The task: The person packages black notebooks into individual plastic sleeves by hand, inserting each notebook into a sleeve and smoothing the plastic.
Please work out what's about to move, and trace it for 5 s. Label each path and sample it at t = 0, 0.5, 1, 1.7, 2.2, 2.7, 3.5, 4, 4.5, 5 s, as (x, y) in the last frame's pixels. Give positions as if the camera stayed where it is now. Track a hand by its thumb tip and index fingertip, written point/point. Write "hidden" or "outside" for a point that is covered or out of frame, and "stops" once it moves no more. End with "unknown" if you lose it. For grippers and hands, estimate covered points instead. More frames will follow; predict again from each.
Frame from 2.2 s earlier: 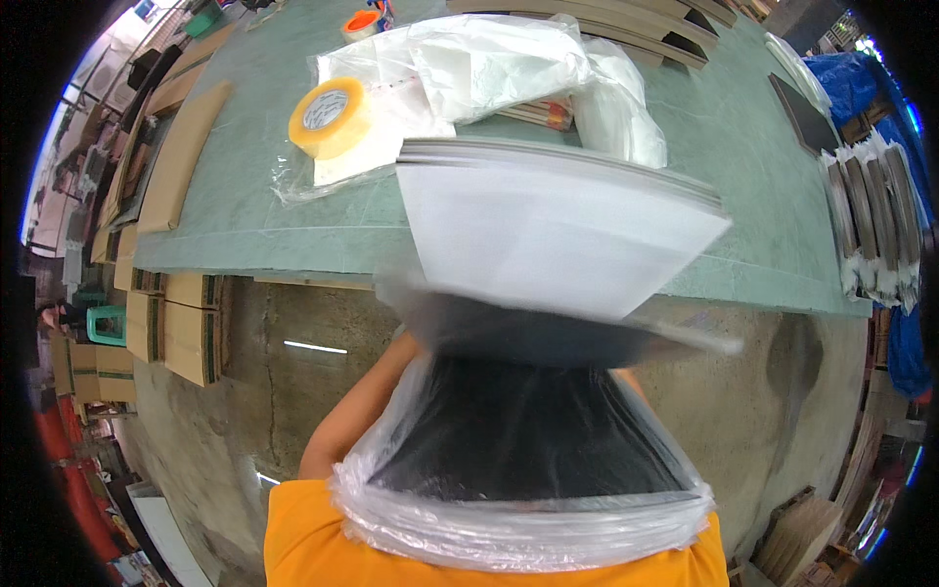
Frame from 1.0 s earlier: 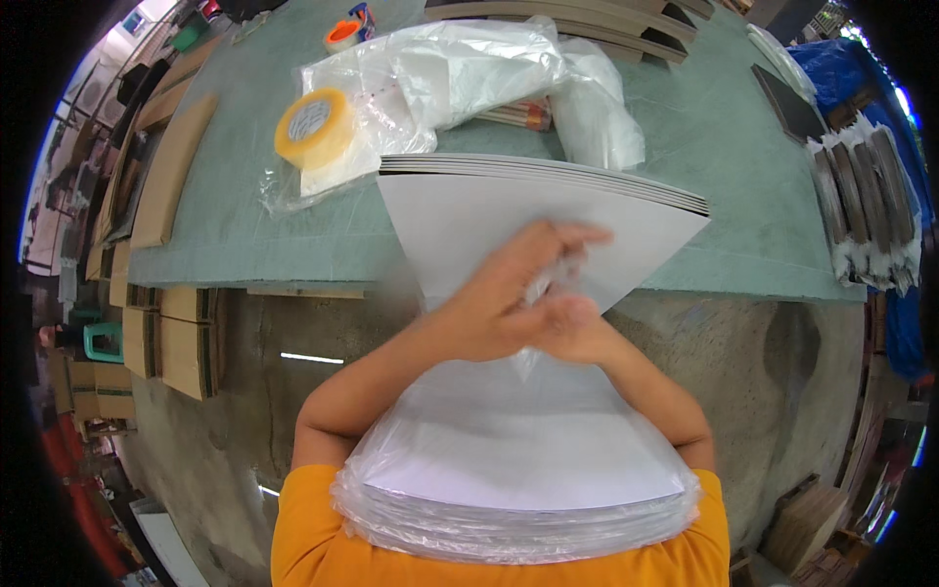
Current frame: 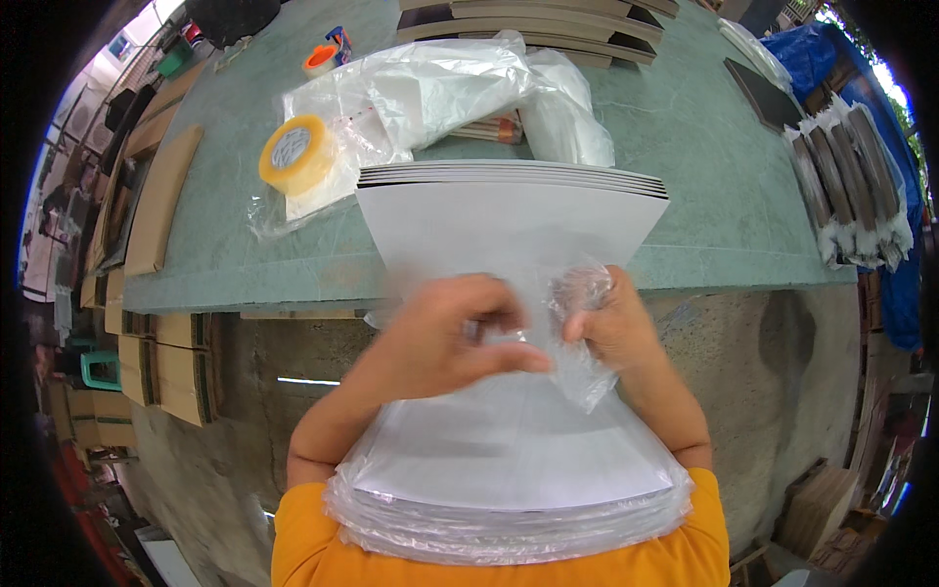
black and white notebook: (511, 247) (511, 247) (511, 247) (511, 247) (511, 247) (492, 262) (513, 383) (504, 408) (509, 418) (509, 418)
clear plastic sleeve: (565, 335) (570, 343) (536, 371) (553, 357) (521, 337) (497, 278) (518, 386) (505, 412) (509, 421) (509, 421)
left hand: (509, 330)/(491, 320) (525, 329)/(505, 331) (532, 368)/(530, 350) (454, 366)/(491, 354) (411, 387)/(403, 375) (328, 265)/(372, 200) (404, 348)/(414, 340) (443, 440)/(461, 428) (535, 154)/(510, 157) (544, 108)/(535, 99)
right hand: (564, 302)/(562, 313) (546, 302)/(545, 318) (593, 366)/(594, 320) (599, 429)/(563, 410) (633, 318)/(634, 305) (675, 278)/(665, 221) (599, 333)/(593, 329) (594, 407)/(563, 404) (620, 487)/(571, 512) (690, 543)/outside

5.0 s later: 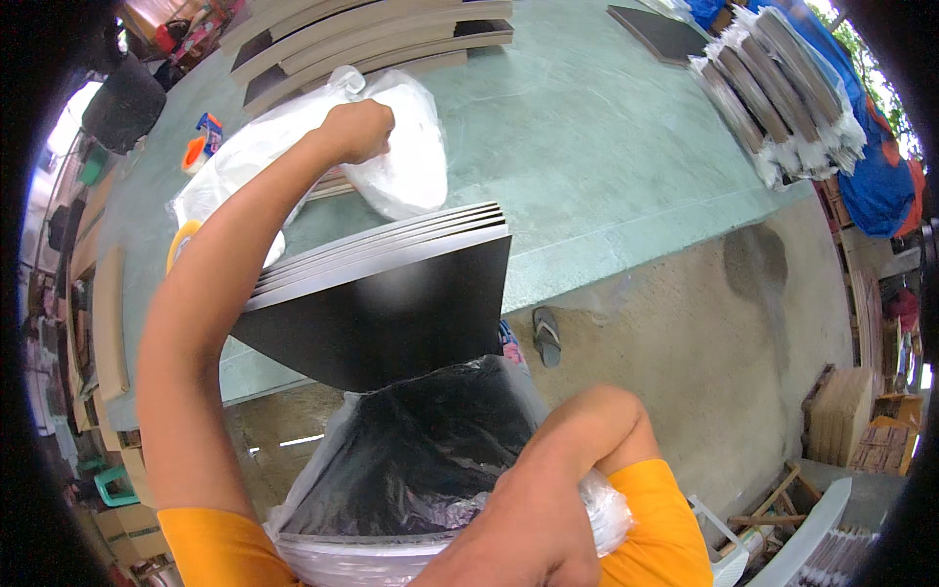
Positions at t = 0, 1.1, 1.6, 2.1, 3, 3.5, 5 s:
bunch of clear plastic sleeves: (396, 147) (121, 195) (337, 388) (331, 370) (249, 424) (325, 416) (270, 428)
clear plastic sleeve: hidden hidden hidden hidden (407, 408) (395, 412) (374, 409)
left hand: (387, 141)/(377, 134) (118, 319)/(102, 268) (269, 368)/(287, 346) (347, 409)/(320, 363) (181, 427)/(174, 419) (366, 402)/(360, 394) (334, 456)/(318, 443)
right hand: outside (445, 420)/(441, 395) (429, 398)/(381, 359) (405, 387)/(405, 378) (524, 328)/(516, 329) (463, 335)/(472, 375) (494, 365)/(488, 356)

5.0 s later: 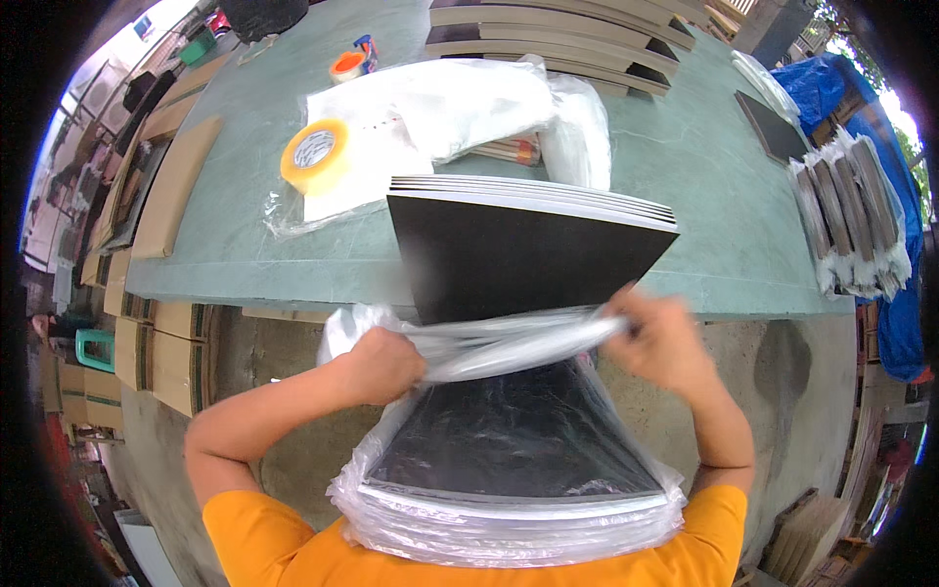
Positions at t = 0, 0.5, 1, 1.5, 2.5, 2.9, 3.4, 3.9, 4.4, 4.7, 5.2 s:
black and white notebook: (521, 267) (520, 279) (518, 376) (511, 409) (523, 444) stops
bunch of clear plastic sleeves: (357, 335) (363, 327) (373, 384) (381, 334) (498, 338) (499, 363) (424, 368) (351, 299) (454, 380) (372, 394) (338, 387)
clear plastic sleeve: (506, 345) (526, 276) (521, 378) (510, 407) (522, 447) stops
clear plastic sleeve: hidden hidden hidden hidden hidden (557, 315) (533, 327) (477, 288) (560, 286) (554, 377) (550, 304)
left hand: (415, 386)/(401, 368) (360, 248)/(406, 192) (416, 347)/(425, 343) (418, 419)/(442, 409) (494, 317)/(503, 247) (532, 352)/(536, 316) (433, 305)/(434, 291) (347, 261)/(324, 238) (508, 327)/(509, 328) (429, 409)/(455, 385) (394, 365)/(379, 346)
right hand: (627, 340)/(625, 330) (689, 307)/(688, 253) (602, 355)/(595, 351) (661, 446)/(602, 444) (554, 387)/(542, 352) (585, 313)/(579, 320) (591, 338)/(580, 339) (589, 354)/(587, 354) (530, 404)/(516, 375) (600, 422)/(589, 416) (613, 325)/(619, 310)

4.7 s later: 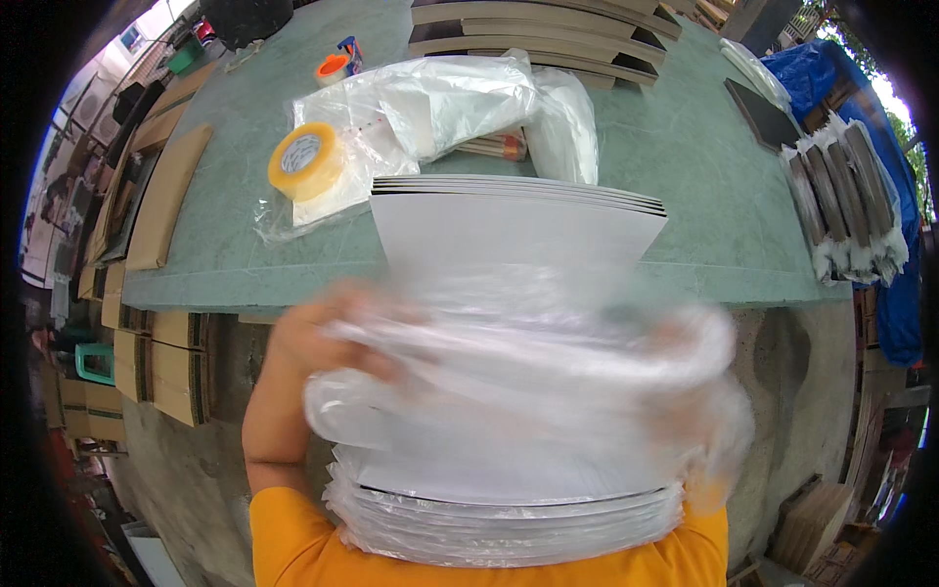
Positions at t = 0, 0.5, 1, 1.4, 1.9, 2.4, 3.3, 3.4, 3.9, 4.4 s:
black and white notebook: (514, 252) (514, 252) (492, 298) (506, 398) (502, 408) (511, 438) stops
bunch of clear plastic sleeves: (352, 404) (326, 398) (301, 322) (370, 368) (354, 359) (435, 310) (430, 334) (435, 345) (411, 337) (409, 328)
clear plastic sleeve: (536, 374) (527, 300) (491, 285) (509, 400) (502, 411) (511, 441) stops
left hand: (409, 415)/(434, 390) (379, 372)/(363, 354) (340, 288)/(365, 222) (405, 353)/(413, 349) (464, 474)/(488, 459) (530, 337)/(514, 245) (551, 381)/(564, 315) (544, 375)/(548, 321) (437, 327)/(446, 319) (552, 357)/(532, 345)
right hand: (589, 415)/(579, 410) (594, 317)/(600, 301) (672, 302)/(674, 266) (586, 352)/(580, 349) (558, 453)/(518, 442) (510, 339)/(491, 313) (535, 363)/(523, 353) (553, 339)/(542, 330) (556, 348)/(554, 340) (599, 307)/(582, 305)

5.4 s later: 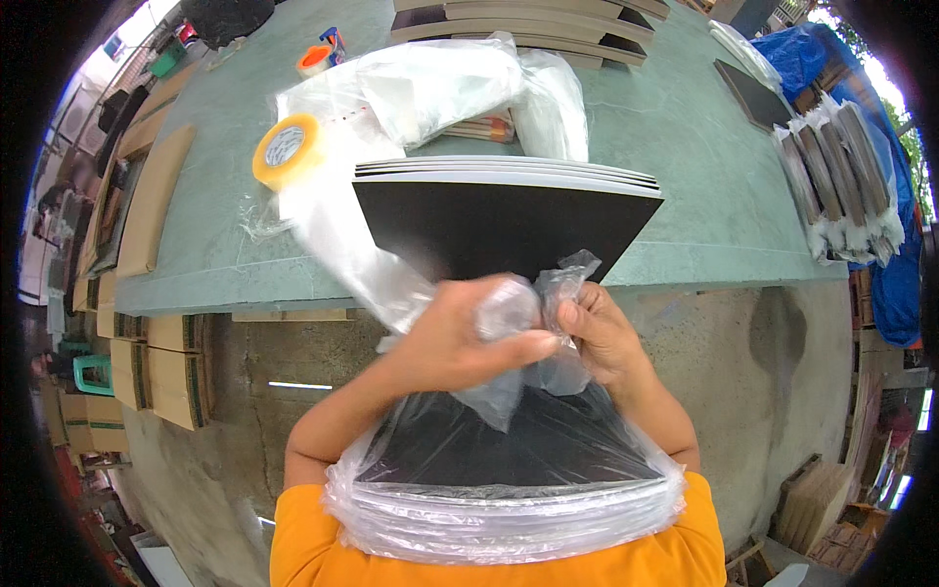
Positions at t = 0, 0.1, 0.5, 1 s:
bunch of clear plastic sleeves: (389, 286) (408, 299) (326, 311) (387, 278)
clear plastic sleeve: (558, 323) (558, 332) (479, 275) (501, 359)
left hand: (541, 341)/(527, 322) (510, 339)/(499, 318) (542, 399)/(543, 341) (462, 337)/(481, 306)
right hand: (564, 307)/(548, 315) (589, 294)/(568, 306) (568, 387)/(567, 344) (542, 441)/(504, 422)

